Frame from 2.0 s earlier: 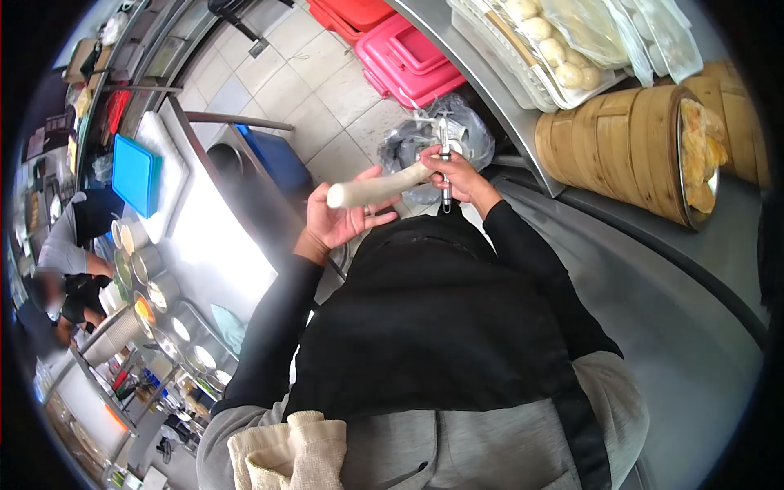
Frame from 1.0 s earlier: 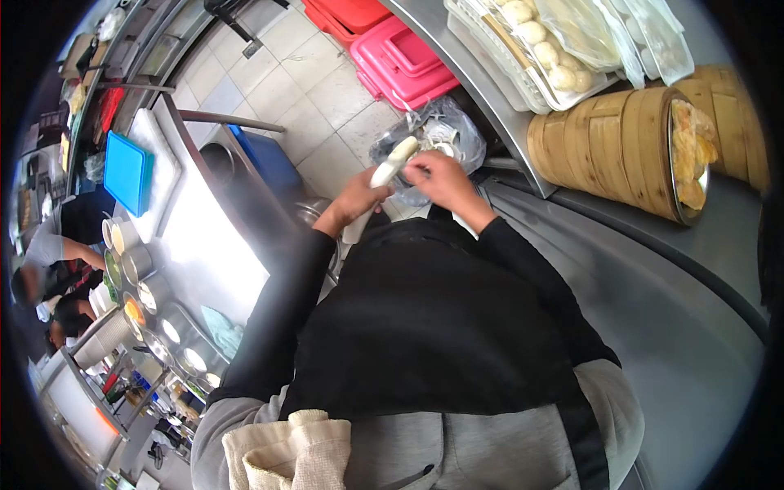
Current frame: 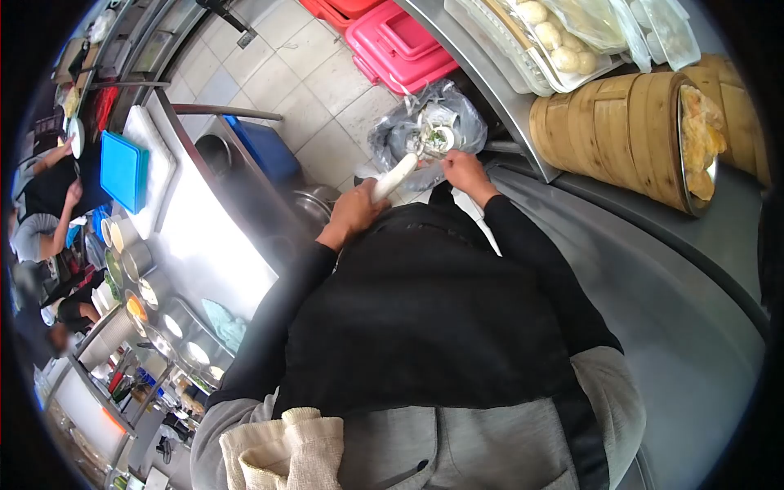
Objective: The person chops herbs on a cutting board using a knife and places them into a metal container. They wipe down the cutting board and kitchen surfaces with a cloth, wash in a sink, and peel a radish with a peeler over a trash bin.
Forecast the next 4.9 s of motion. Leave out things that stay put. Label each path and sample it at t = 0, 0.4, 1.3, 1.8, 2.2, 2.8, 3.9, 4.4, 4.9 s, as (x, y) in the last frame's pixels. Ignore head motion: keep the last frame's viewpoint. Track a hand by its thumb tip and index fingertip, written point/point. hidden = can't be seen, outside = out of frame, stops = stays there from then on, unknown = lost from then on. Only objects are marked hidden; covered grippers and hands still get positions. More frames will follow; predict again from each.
long white radish: (375, 196) (374, 198) (383, 196) (379, 197) (371, 184) (384, 179) (372, 194) (369, 195) (377, 193)
metal vegetable peeler: (435, 158) (437, 158) (422, 165) (414, 175) (456, 171) (411, 167) (440, 160) (422, 158) (408, 171)
left hand: (388, 202)/(377, 187) (387, 205)/(372, 193) (398, 197)/(395, 192) (394, 207)/(388, 186) (389, 185)/(383, 180) (398, 175)/(401, 169) (381, 199)/(373, 181) (385, 199)/(377, 191) (393, 193)/(389, 186)
right hand: (441, 160)/(446, 161) (437, 158)/(441, 160) (419, 172)/(420, 170) (415, 173)/(417, 173) (444, 148)/(440, 153) (409, 164)/(411, 159) (444, 159)/(444, 163) (425, 153)/(430, 152) (413, 168)/(412, 162)

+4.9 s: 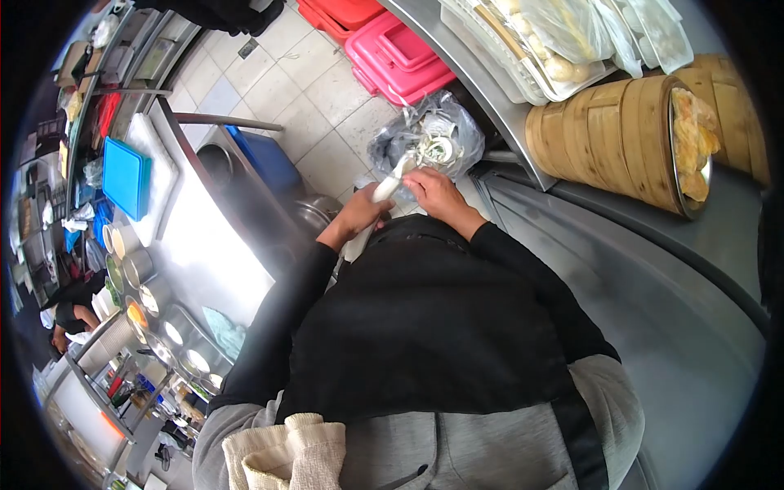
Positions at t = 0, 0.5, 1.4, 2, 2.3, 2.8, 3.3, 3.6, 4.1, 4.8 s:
long white radish: (376, 203) (377, 206) (371, 198) (320, 210) (227, 256) (226, 260) (232, 260) (225, 254) (231, 256) (227, 341)
metal vegetable peeler: (407, 181) (430, 172) (428, 175) (432, 142) (477, 194) (448, 168) (424, 109) (427, 109) hidden hidden
left hand: (392, 204)/(388, 197) (391, 215)/(389, 201) (374, 209)/(375, 182) (334, 219)/(329, 206) (234, 256)/(237, 259) (229, 258)/(232, 262) (229, 256)/(229, 256) (228, 246)/(229, 249) (232, 250)/(232, 251) (229, 329)/(226, 338)
right hand: (412, 178)/(411, 172) (428, 173)/(430, 172) (426, 177)/(426, 177) (416, 147)/(418, 148) (466, 199)/(472, 196) (433, 174)/(444, 177) (402, 111)/(430, 98) (412, 103)/(418, 103) (403, 104)/(407, 109) (404, 111)/(408, 107)

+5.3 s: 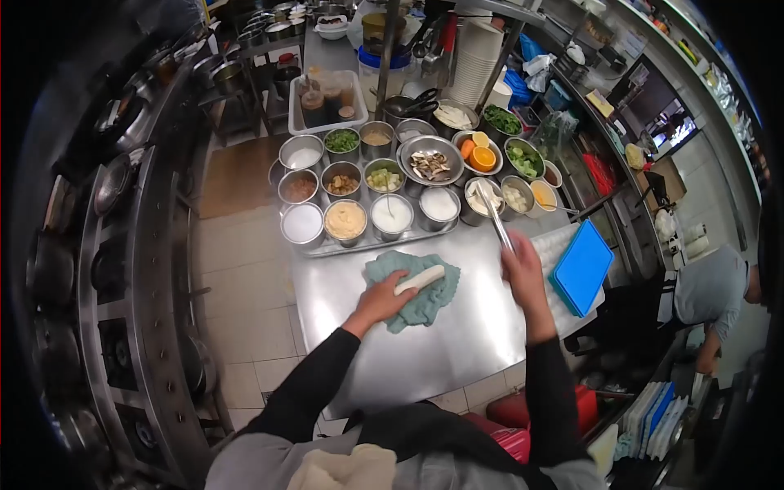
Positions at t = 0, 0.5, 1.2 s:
long white radish: (407, 285) (399, 284) (485, 309)
left hand: (419, 296)/(404, 273) (402, 284)/(393, 280) (485, 331)/(485, 295)
right hand: (503, 252)/(505, 233) (404, 107)/(409, 107) (578, 463)/(579, 464)

